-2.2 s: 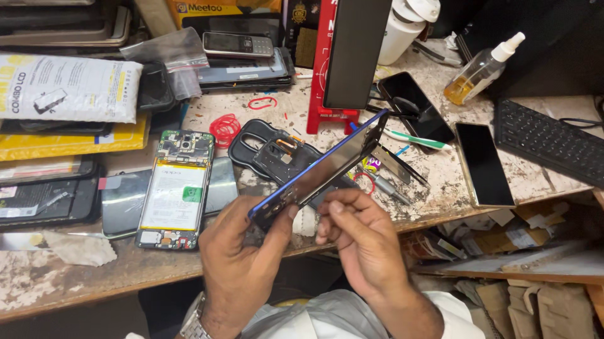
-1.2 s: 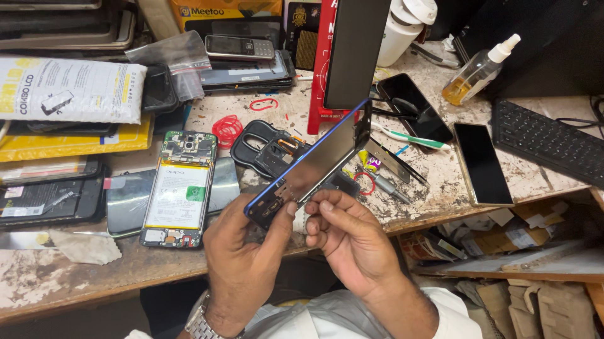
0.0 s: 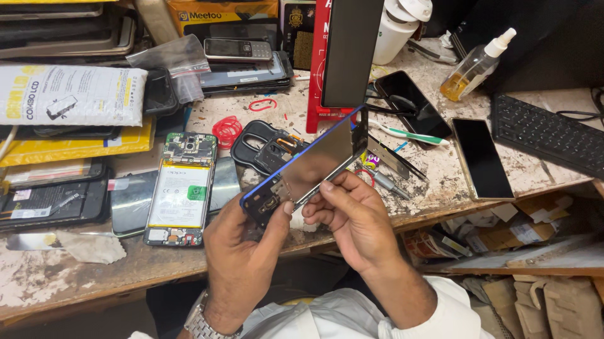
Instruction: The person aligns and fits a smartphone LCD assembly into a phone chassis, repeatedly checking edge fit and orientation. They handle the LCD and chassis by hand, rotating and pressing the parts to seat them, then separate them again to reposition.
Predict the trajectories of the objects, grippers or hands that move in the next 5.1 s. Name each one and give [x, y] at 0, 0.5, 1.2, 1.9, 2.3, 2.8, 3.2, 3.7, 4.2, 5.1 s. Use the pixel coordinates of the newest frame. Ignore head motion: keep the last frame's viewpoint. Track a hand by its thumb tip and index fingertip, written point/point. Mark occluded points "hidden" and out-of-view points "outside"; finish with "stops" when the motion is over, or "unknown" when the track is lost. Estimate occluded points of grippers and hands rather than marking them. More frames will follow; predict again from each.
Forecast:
blue-edged phone chassis: [306, 167] [300, 168] [289, 159] [291, 159] [286, 159] [284, 158] [286, 157] [285, 157] [292, 166] [303, 176]
left hand: [288, 210]/[281, 198] [296, 207]/[295, 198] [288, 199]/[291, 202] [290, 199]/[295, 201] [287, 199]/[292, 202] [289, 197]/[294, 196] [291, 193]/[296, 194] [291, 192]/[296, 195] [296, 200]/[298, 206] [298, 210]/[292, 207]
right hand: [331, 185]/[319, 183] [323, 188]/[318, 185] [310, 197]/[325, 169] [311, 196]/[326, 171] [317, 205]/[323, 193] [316, 204]/[303, 188] [316, 199]/[297, 180] [311, 199]/[299, 184] [308, 204]/[309, 195] [336, 199]/[337, 192]

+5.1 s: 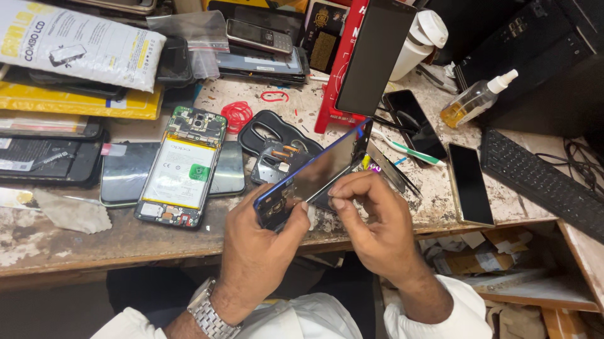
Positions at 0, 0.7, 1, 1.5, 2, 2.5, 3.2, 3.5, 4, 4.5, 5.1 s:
blue-edged phone chassis: [313, 174] [309, 174] [312, 178] [318, 182] [318, 183] [319, 184] [323, 180] [326, 178] [328, 178] [324, 181] [330, 187]
left hand: [304, 207]/[297, 203] [298, 209]/[289, 209] [300, 210]/[292, 210] [304, 214]/[295, 216] [305, 215]/[297, 213] [307, 217]/[302, 206] [304, 214]/[300, 210] [307, 210]/[305, 198] [309, 209]/[303, 204] [297, 211]/[295, 214] [291, 211]/[291, 202]
right hand: [339, 202]/[342, 195] [350, 198]/[344, 187] [350, 200]/[344, 194] [334, 208]/[336, 200] [324, 213]/[323, 204] [325, 219]/[318, 210] [335, 220]/[322, 208] [337, 217]/[324, 205] [330, 212]/[329, 205] [394, 175]/[435, 138] [382, 176]/[398, 149]

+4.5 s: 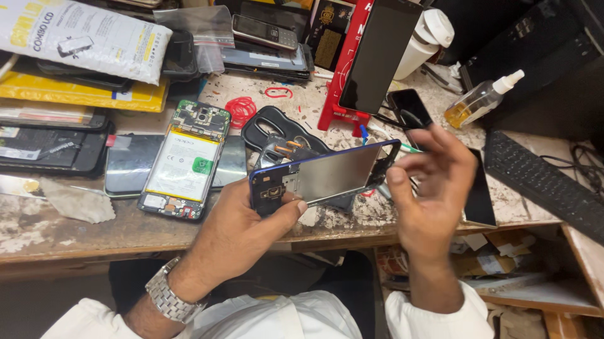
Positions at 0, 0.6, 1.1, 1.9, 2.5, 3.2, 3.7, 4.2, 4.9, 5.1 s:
blue-edged phone chassis: [325, 177] [330, 182] [327, 176] [332, 176] [312, 193] [230, 187] [228, 204] [246, 195] [121, 200] [123, 210]
left hand: [297, 206]/[295, 209] [291, 205]/[291, 196] [292, 201]/[294, 192] [300, 201]/[304, 191] [272, 212]/[271, 203] [164, 210]/[171, 199] [188, 233]/[190, 222] [211, 227]/[210, 220] [28, 219]/[27, 202] [31, 219]/[35, 202]
right hand: [394, 172]/[436, 135] [383, 173]/[399, 146] [322, 219]/[335, 209] [319, 212]/[327, 206] [380, 181]/[397, 147] [297, 183]/[303, 167] [297, 174]/[299, 158] [309, 168]/[312, 146] [244, 191]/[247, 171] [241, 191]/[240, 183]

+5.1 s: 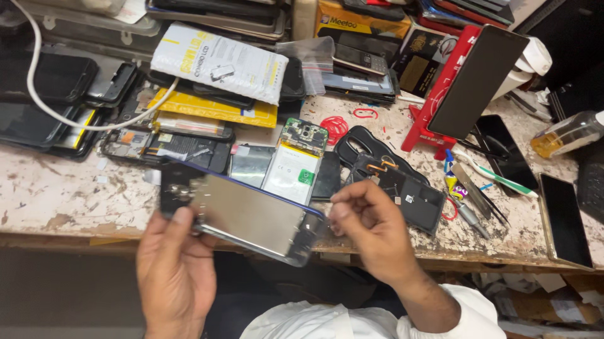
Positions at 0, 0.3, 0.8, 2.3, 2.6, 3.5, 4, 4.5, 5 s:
blue-edged phone chassis: [243, 213] [299, 229] [254, 197] [263, 203] [271, 205] [342, 208] [371, 227] [325, 223] [346, 204]
phone LCD assembly with battery and circuit board: [294, 167] [294, 167] [294, 167] [392, 165] [381, 177] [343, 258] [395, 223] [442, 191] [424, 199]
left hand: [182, 213]/[185, 200] [238, 210]/[243, 201] [201, 189]/[205, 176] [209, 192]/[215, 179] [222, 193]/[230, 177] [278, 192]/[288, 180] [300, 197]/[311, 188] [268, 208]/[277, 199] [299, 191]/[307, 187]
right hand: [338, 207]/[336, 198] [365, 216]/[334, 229] [324, 229]/[329, 223] [400, 196]/[376, 169] [407, 193]/[388, 171] [397, 221]/[334, 211] [394, 230]/[355, 226] [451, 199]/[450, 159] [451, 208]/[469, 153]

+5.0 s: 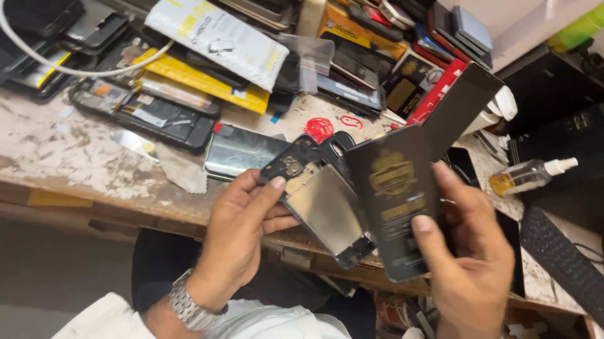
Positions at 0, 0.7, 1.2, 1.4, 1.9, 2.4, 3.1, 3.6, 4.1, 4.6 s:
blue-edged phone chassis: [319, 202] [327, 202] [329, 201] [330, 199] [328, 200] [326, 205] [334, 212] [326, 205] [316, 206] [306, 201]
phone LCD assembly with battery and circuit board: [396, 203] [330, 204] [331, 203] [331, 201] [327, 203] [324, 210] [332, 221] [323, 215] [314, 214] [303, 209]
left hand: [276, 181]/[284, 180] [289, 189]/[297, 181] [296, 190]/[304, 176] [298, 190]/[305, 174] [293, 195]/[298, 181] [282, 203]/[286, 190] [310, 207]/[316, 193] [288, 197]/[290, 184] [272, 196]/[272, 180] [260, 192]/[256, 175]
right hand: [417, 219]/[441, 171] [356, 215]/[358, 171] [355, 214]/[356, 169] [354, 213]/[355, 170] [354, 212]/[362, 170] [355, 213]/[354, 201] [356, 229]/[359, 206] [365, 222]/[373, 200] [364, 221]/[372, 213] [372, 223]/[377, 211]

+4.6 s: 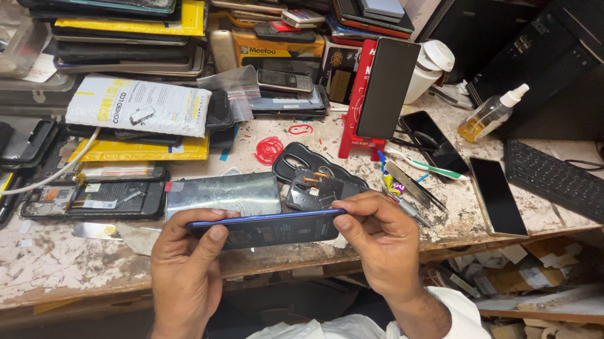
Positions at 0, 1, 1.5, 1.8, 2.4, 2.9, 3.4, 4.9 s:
blue-edged phone chassis: [268, 224] [249, 214] [272, 231] [244, 231] [255, 240] [248, 242] [239, 237] [240, 244]
phone LCD assembly with battery and circuit board: [268, 232] [249, 222] hidden hidden hidden hidden hidden hidden
left hand: [221, 232]/[213, 217] [198, 228]/[190, 214] [195, 201]/[210, 161] [215, 187]/[214, 177] [233, 199]/[225, 198] [222, 201]/[218, 209] [209, 210]/[214, 211] [204, 210]/[207, 218]
right hand: [339, 220]/[339, 208] [323, 229]/[328, 214] [336, 245]/[339, 245] [314, 271]/[303, 262] [277, 228]/[280, 235] [267, 253]/[274, 240] [262, 265]/[268, 248] [269, 260]/[265, 241]

